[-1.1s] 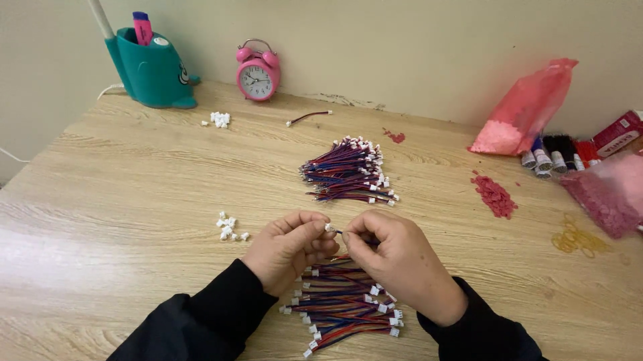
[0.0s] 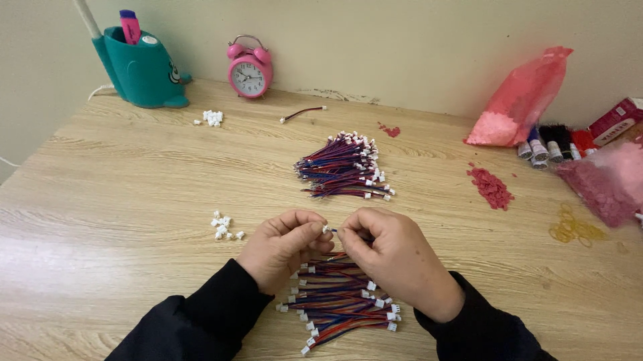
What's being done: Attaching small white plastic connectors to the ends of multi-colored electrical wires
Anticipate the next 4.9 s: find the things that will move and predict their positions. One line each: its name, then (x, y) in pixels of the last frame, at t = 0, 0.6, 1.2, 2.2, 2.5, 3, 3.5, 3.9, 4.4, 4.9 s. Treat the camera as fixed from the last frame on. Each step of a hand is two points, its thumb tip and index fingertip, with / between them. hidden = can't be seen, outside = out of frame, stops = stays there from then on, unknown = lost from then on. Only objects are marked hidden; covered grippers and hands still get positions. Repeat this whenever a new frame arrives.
right hand: (346, 233)/(349, 244) (347, 234)/(347, 247) (344, 236)/(346, 246) (340, 229)/(343, 239) (338, 231)/(343, 244) (336, 230)/(333, 234) (334, 232)/(332, 237) (337, 231)/(339, 243) (332, 229)/(329, 232) (333, 230)/(332, 239)

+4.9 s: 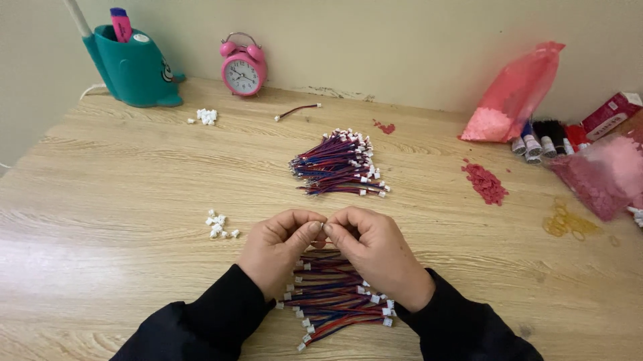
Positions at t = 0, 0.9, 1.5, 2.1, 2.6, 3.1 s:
left hand: (319, 226)/(324, 224) (307, 218)/(307, 204) (309, 221)/(311, 206) (310, 223)/(313, 210) stops

